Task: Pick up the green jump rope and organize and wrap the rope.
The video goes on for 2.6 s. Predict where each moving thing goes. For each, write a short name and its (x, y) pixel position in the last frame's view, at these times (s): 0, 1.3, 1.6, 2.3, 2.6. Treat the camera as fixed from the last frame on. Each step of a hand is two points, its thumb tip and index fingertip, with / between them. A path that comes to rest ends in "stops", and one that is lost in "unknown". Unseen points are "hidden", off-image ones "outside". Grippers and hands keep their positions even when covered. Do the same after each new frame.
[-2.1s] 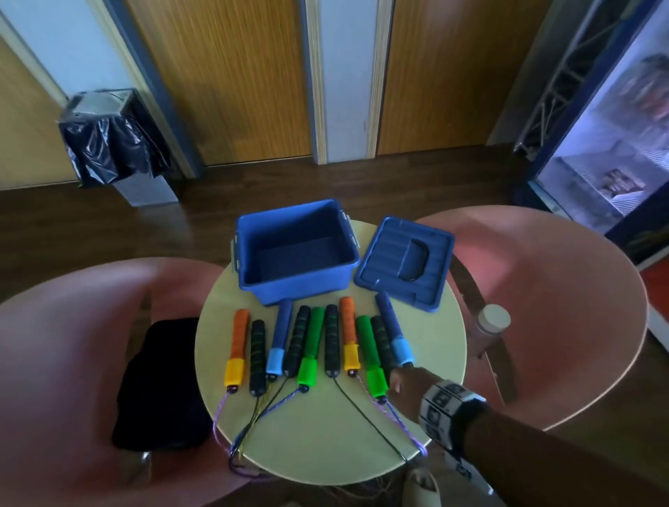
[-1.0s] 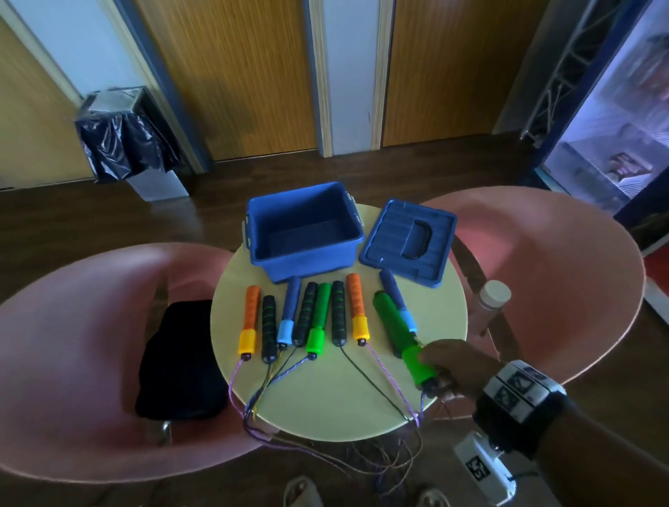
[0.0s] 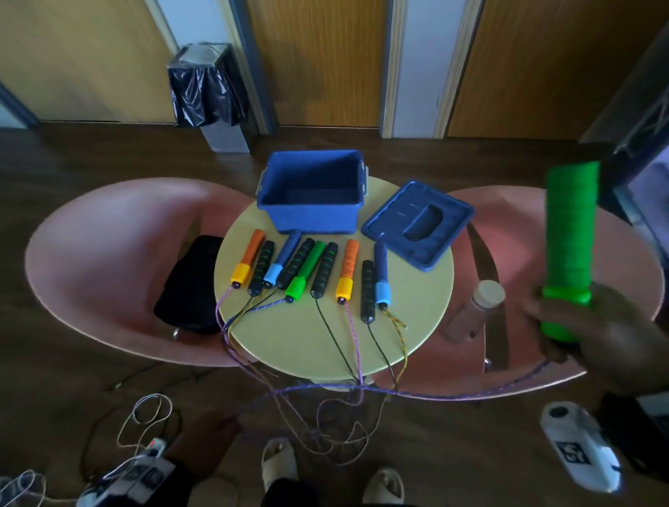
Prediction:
green jump rope: (569, 256) (335, 324) (357, 286) (380, 273) (327, 303)
left hand: (246, 417)/(254, 432) (317, 338)/(321, 362) (262, 343)/(281, 345) (285, 348)/(291, 380) (269, 309)/(290, 336)
right hand: (521, 307)/(526, 307) (337, 396)/(319, 355) (347, 356)/(333, 328) (360, 340)/(351, 317) (312, 378)/(305, 347)

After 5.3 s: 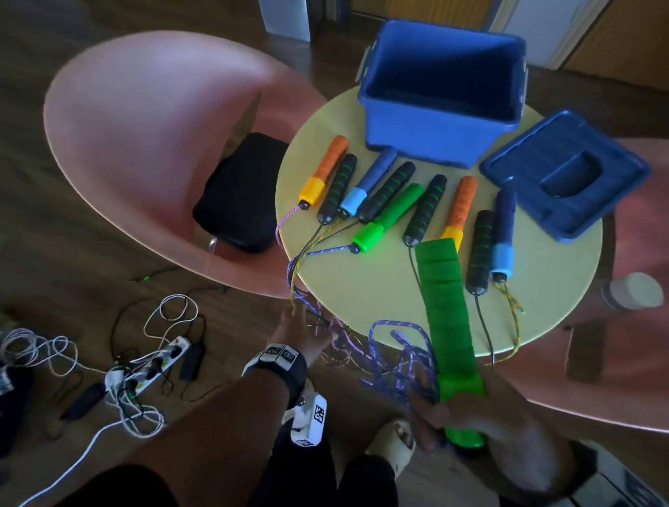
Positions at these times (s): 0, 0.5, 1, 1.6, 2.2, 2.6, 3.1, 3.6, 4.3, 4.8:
green jump rope: hidden hidden hidden (334, 362) (318, 332) (355, 314) (656, 142) (426, 359) (507, 225) (415, 335)

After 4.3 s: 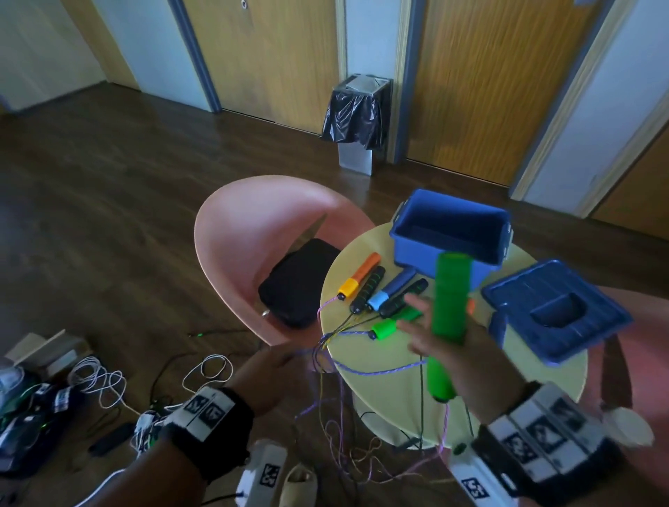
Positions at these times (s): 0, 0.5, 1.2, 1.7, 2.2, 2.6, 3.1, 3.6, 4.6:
green jump rope: (448, 326) (398, 396) (344, 426) (329, 398) (318, 384) (307, 361) (303, 248) (555, 157) (493, 226)
left hand: (308, 360)/(318, 369) (300, 343)/(293, 361) (323, 374)/(324, 369) (317, 371)/(325, 371) (311, 367)/(319, 359) (308, 345)/(304, 343) (304, 245)/(301, 223) (239, 326)/(227, 340) (279, 328)/(274, 356)
right hand: (401, 333)/(406, 297) (373, 417)/(378, 394) (328, 435)/(340, 434) (326, 415)/(333, 411) (310, 394)/(316, 387) (309, 394)/(330, 372) (282, 277)/(289, 276) (515, 104)/(506, 121) (432, 258)/(443, 238)

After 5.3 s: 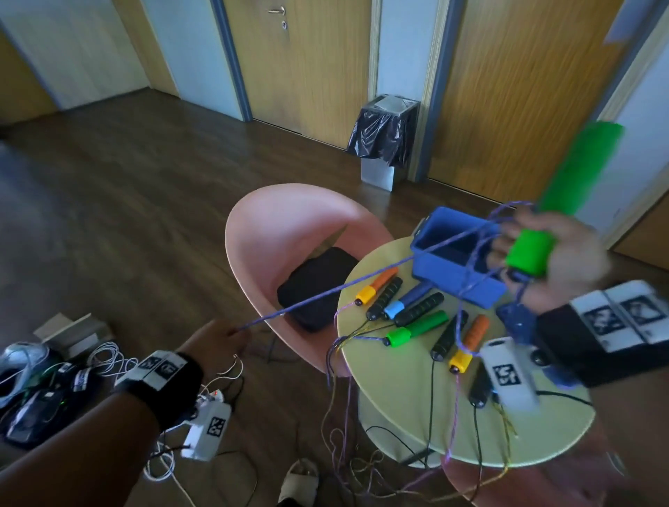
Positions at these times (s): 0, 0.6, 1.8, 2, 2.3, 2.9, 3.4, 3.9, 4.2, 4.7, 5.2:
green jump rope: (562, 201) (419, 278) (494, 301) (493, 324) (487, 363) (479, 382) (499, 356) (550, 345) (526, 327) (421, 304) (417, 244)
left hand: (260, 328)/(241, 354) (361, 314)/(359, 324) (272, 277)/(273, 285) (314, 287)/(316, 295) (348, 325)/(344, 332) (353, 336)/(357, 326) (349, 326)/(353, 324) (366, 302)/(361, 304) (365, 342)/(354, 349) (386, 269)/(368, 286) (370, 208)/(377, 217)
right hand: (503, 216)/(516, 218) (383, 311)/(385, 297) (465, 319)/(477, 328) (453, 323)/(464, 333) (450, 354)/(456, 359) (441, 367)/(450, 377) (460, 335)/(464, 343) (506, 310)/(498, 310) (487, 282)/(483, 298) (389, 316)/(401, 312) (380, 248)/(390, 250)

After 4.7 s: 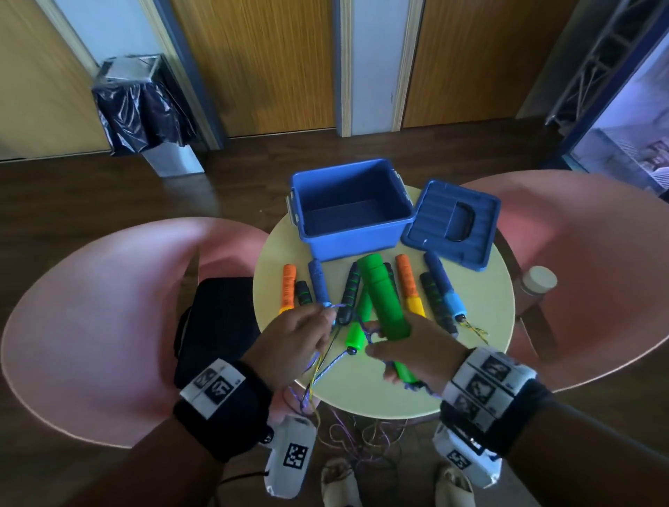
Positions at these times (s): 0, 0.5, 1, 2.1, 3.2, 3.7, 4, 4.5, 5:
green jump rope: (390, 316) (360, 264) (406, 203) (358, 267) (260, 277) (252, 224) (251, 230) (306, 219) (378, 251)
left hand: (334, 312)/(322, 342) (257, 251)/(284, 262) (293, 328)/(285, 357) (291, 331)/(301, 318) (354, 359)/(359, 367) (329, 366)/(344, 358) (336, 362)/(342, 361) (328, 354)/(330, 363) (334, 353)/(330, 351)
right hand: (365, 350)/(368, 332) (321, 302)/(331, 292) (353, 242)/(369, 233) (335, 295)/(344, 288) (262, 321)/(269, 309) (245, 275)/(243, 269) (250, 284)/(258, 268) (302, 264)/(310, 249) (368, 283)/(377, 279)

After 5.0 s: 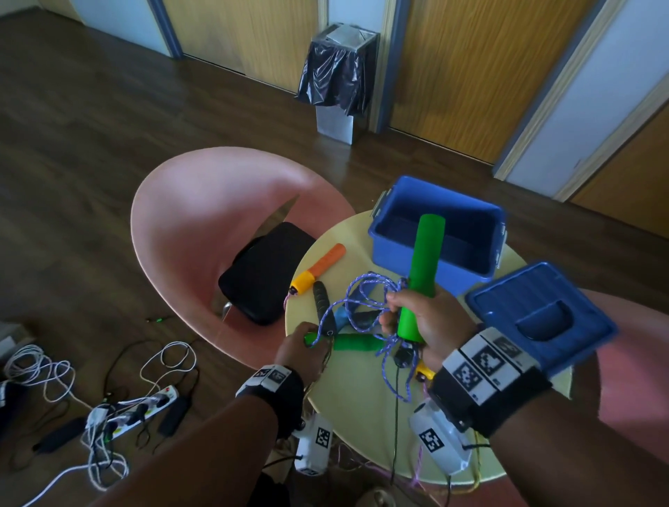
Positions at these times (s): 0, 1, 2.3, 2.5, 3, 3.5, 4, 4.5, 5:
green jump rope: (420, 280) (434, 279) (387, 320) (378, 318) (400, 319) (419, 362) (436, 371) (432, 373) (441, 390)
orange and yellow jump rope handle: (317, 269) (317, 269) (317, 269) (317, 269) (317, 269) (317, 269) (313, 257) (349, 280) (387, 287)
black jump rope handle with green stripes: (324, 308) (324, 308) (324, 308) (324, 308) (303, 321) (362, 281) (359, 275) stops
left hand: (327, 339)/(325, 335) (336, 329)/(335, 314) (366, 308)/(355, 290) (364, 305)/(359, 291) (317, 327)/(315, 301) (362, 321)/(381, 305) (343, 294)/(349, 273) (365, 315)/(365, 293) (397, 313)/(400, 296)
right hand: (386, 297)/(395, 299) (403, 301)/(418, 297) (363, 333)/(376, 313) (353, 339)/(362, 316) (378, 318)/(391, 315) (393, 353)/(406, 358) (412, 360)/(424, 368) (409, 362)/(420, 364) (417, 376)/(425, 381)

